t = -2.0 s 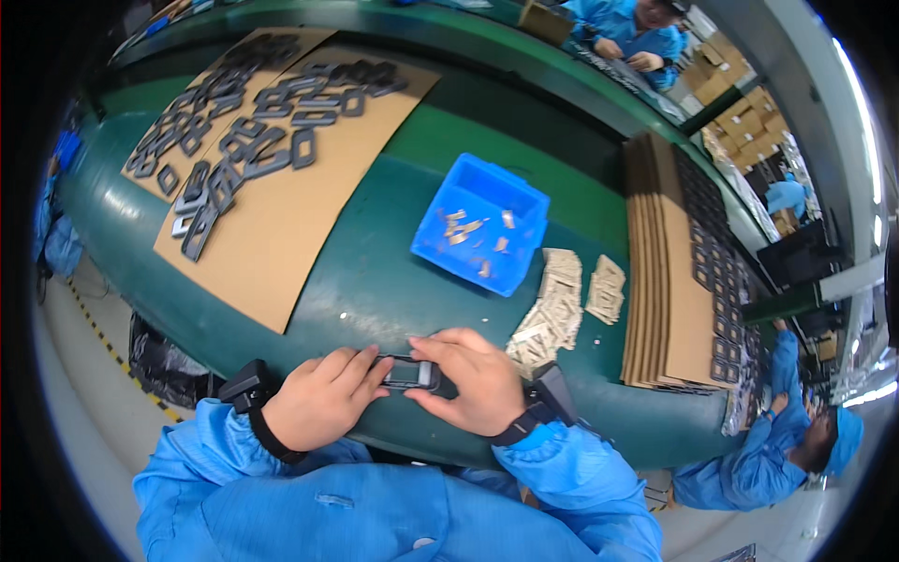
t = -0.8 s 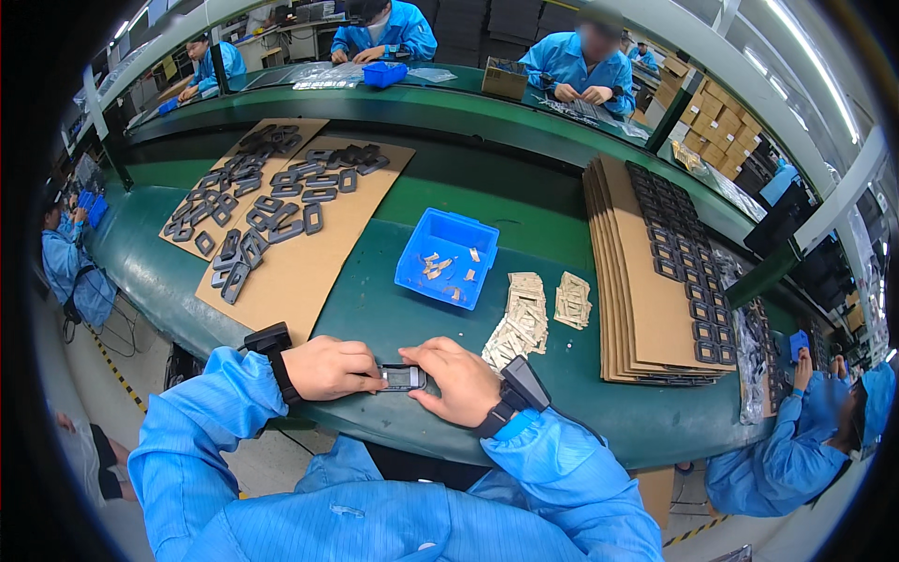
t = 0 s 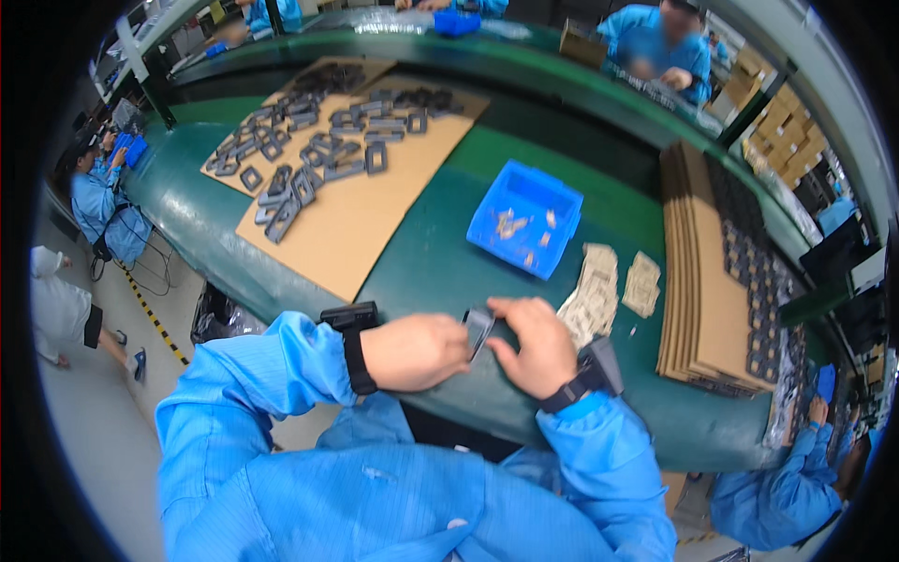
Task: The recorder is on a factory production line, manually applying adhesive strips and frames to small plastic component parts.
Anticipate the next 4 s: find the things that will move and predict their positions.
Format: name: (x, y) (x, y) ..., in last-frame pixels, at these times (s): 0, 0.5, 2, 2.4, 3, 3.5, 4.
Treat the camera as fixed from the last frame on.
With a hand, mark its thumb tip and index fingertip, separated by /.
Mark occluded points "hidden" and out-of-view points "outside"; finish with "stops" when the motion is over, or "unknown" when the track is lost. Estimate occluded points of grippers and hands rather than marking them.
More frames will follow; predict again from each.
dark gray plastic housing frame: (478, 334) (477, 328) (568, 286) (561, 305) (568, 287) (555, 303) (542, 321)
left hand: (463, 372)/(467, 360) (460, 306)/(471, 287) (550, 277)/(564, 263) (553, 293)/(563, 282) (548, 277)/(553, 266) (556, 288)/(564, 246) (541, 311)/(568, 286)
right hand: (496, 339)/(495, 304) (500, 313)/(507, 322) (583, 274)/(582, 264) (580, 295)/(582, 288) (573, 288)/(579, 265) (579, 286)/(565, 262) (574, 300)/(537, 288)

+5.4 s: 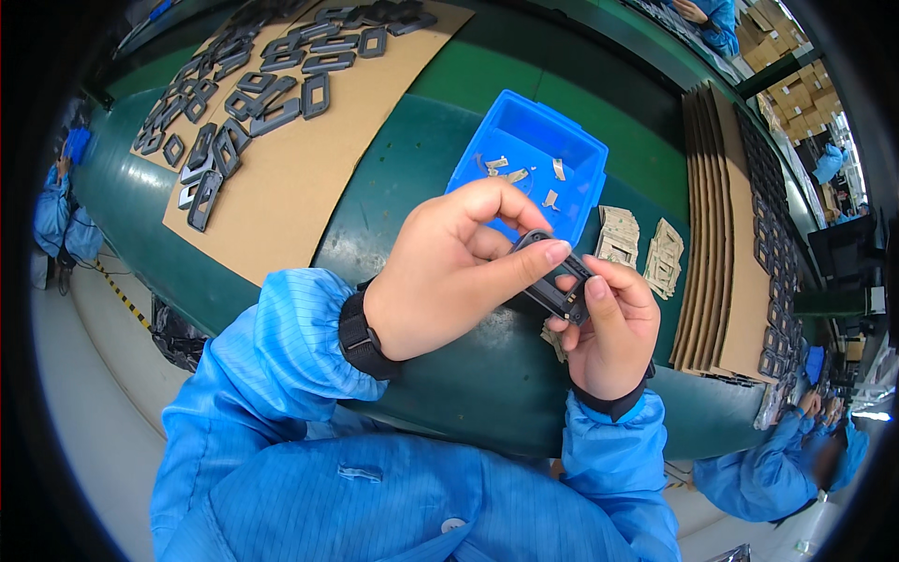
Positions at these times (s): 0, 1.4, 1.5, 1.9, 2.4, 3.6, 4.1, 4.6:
dark gray plastic housing frame: (553, 278) (577, 300) (558, 292) (554, 239) (568, 250) (576, 238) stops
left hand: (536, 255)/(530, 238) (550, 282)/(549, 278) (532, 270)/(533, 264) (511, 221)/(517, 208) (489, 199)/(497, 186) (565, 287)/(564, 275) (558, 279)/(562, 273) (562, 278)/(563, 274)
right hand: (593, 286)/(585, 255) (568, 303)/(571, 262) (555, 297)/(555, 258) (554, 296)/(572, 240) (600, 268)/(592, 235) (572, 297)/(586, 257) (567, 288)/(579, 253) (569, 291)/(582, 248)

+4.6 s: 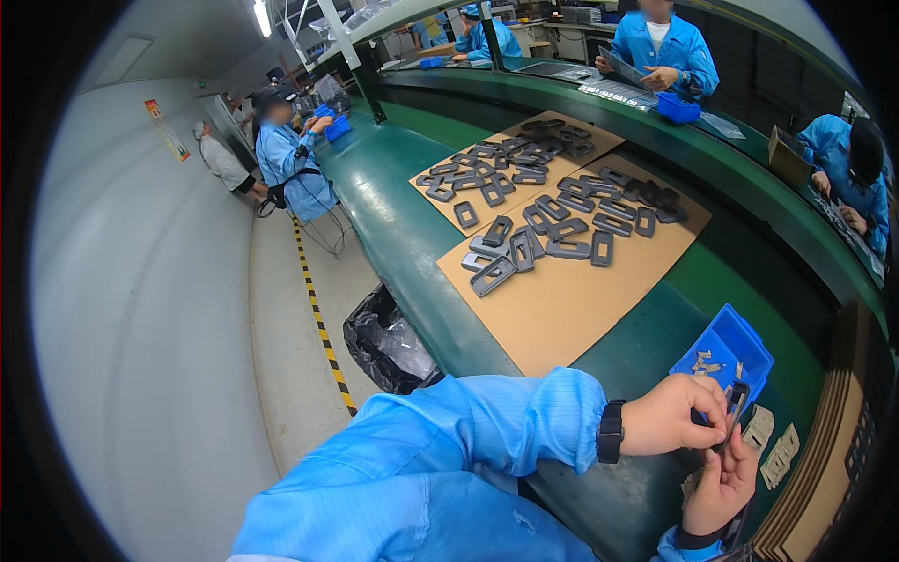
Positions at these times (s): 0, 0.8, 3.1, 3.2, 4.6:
dark gray plastic housing frame: (733, 413) (727, 418) (713, 442) (715, 441) (724, 456)
left hand: (716, 440)/(717, 438) (710, 438)/(716, 431) (710, 430)/(727, 418) (709, 433)/(726, 421) (691, 455)/(728, 431)
right hand: (712, 456)/(732, 428) (703, 457)/(729, 428) (740, 449)/(732, 428) (739, 449)/(732, 428) (730, 456)/(733, 446)

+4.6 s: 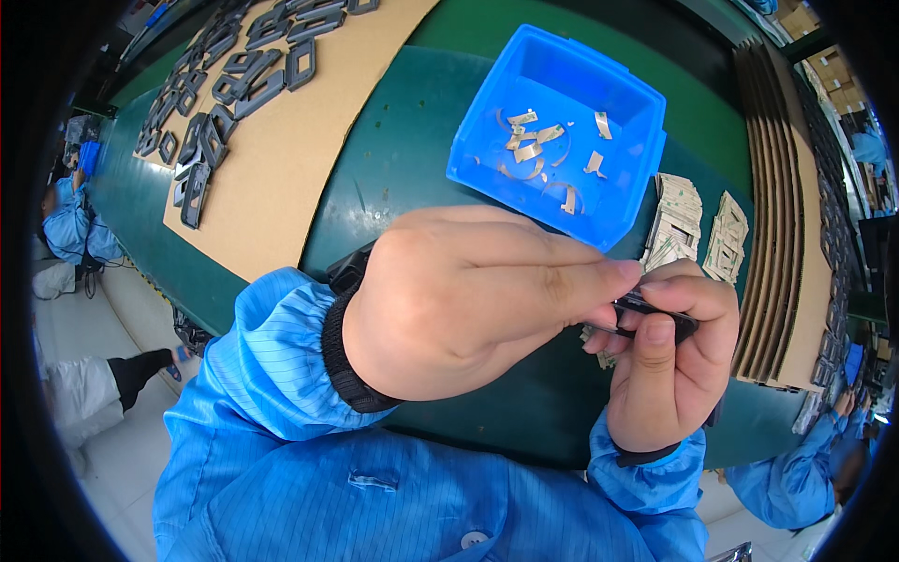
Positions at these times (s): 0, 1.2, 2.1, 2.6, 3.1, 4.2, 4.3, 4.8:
dark gray plastic housing frame: (639, 315) (592, 305) (576, 320) (619, 280) (606, 338) (588, 282) (591, 271) (595, 251)
beige adhesive backing strip: hidden hidden hidden hidden hidden (615, 279) (619, 270) (603, 250)
left hand: (570, 317)/(628, 267) (577, 281)/(562, 271) (571, 269)/(537, 280) (550, 190)/(527, 239) (583, 303)/(634, 196) (582, 275)/(604, 226) (572, 258)/(568, 208) (575, 235)/(575, 207)
right hand: (651, 314)/(651, 287) (683, 285)/(613, 253) (655, 278)/(583, 264) (696, 259)/(635, 230) (682, 285)/(609, 259) (621, 295)/(620, 254) (621, 294)/(621, 249) (583, 312)/(611, 265)

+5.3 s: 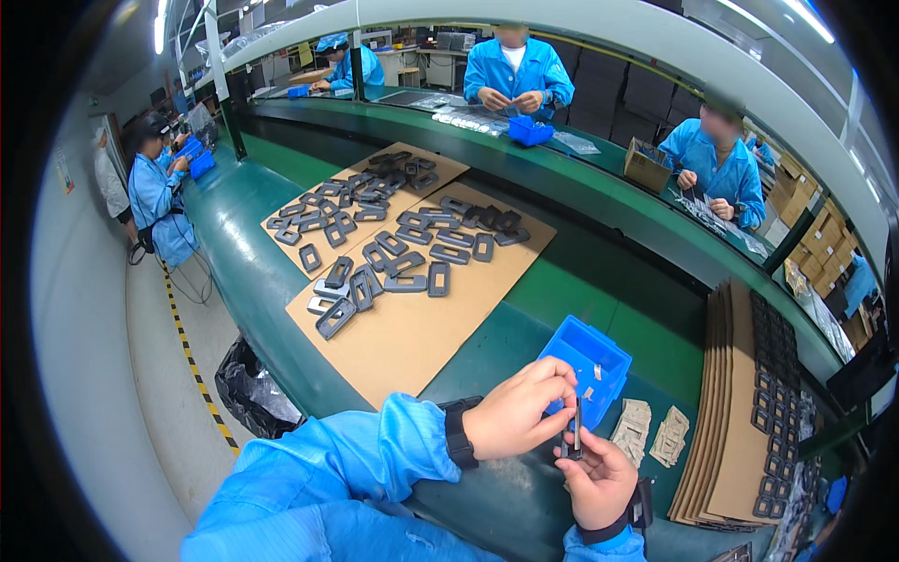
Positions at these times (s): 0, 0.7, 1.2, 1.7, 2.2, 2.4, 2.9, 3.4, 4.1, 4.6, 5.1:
dark gray plastic housing frame: (573, 427) (603, 428) (607, 422) (583, 449) (588, 456) (589, 457) (590, 458) (586, 464) (581, 453) (576, 456) (575, 458)
beige adhesive backing strip: (577, 424) (583, 407) (566, 401) stops
left hand: (567, 415)/(567, 405) (562, 395)/(561, 385) (554, 387)/(553, 380) (572, 446)/(589, 428) (569, 456)/(589, 435) unknown
right hand: (555, 465)/(579, 431) (583, 455)/(609, 427) (594, 446)/(618, 415) (608, 454)/(588, 438) (593, 456)/(590, 444) (595, 457)/(591, 446) (597, 455)/(592, 447) (595, 460)/(589, 452) (616, 447)/(594, 430) (630, 448)/(593, 433) (629, 450)/(592, 436)

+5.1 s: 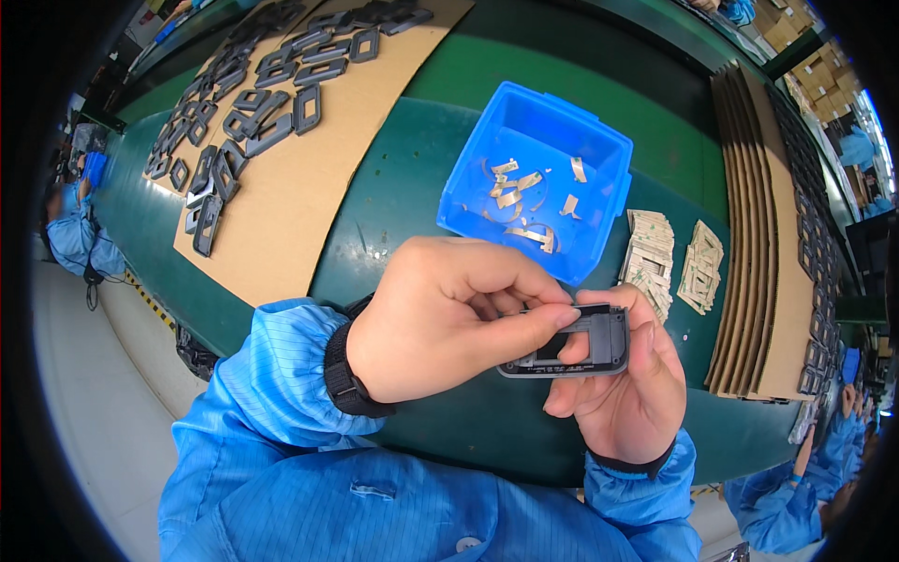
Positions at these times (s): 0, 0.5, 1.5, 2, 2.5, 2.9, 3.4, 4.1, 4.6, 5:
dark gray plastic housing frame: (565, 341) (554, 347) (605, 341) (597, 336) (602, 343) (607, 337) (566, 287) (792, 300) (795, 278) (797, 274)
left hand: (550, 321)/(551, 307) (561, 329)/(552, 324) (534, 229)/(581, 297) (551, 340)/(588, 301) (557, 352)/(589, 318) (550, 342)/(575, 317) (520, 262)/(539, 243) (546, 364)/(589, 320) (556, 362)/(584, 350) (558, 369)/(577, 363)
right hand: (658, 324)/(589, 294) (651, 329)/(577, 301) (702, 315)/(628, 283) (665, 361)/(642, 307) (661, 370)/(651, 310) (663, 366)/(631, 307) (570, 317)/(621, 259) (807, 309)/(815, 293) (797, 295)/(798, 284) (798, 291)/(799, 285)

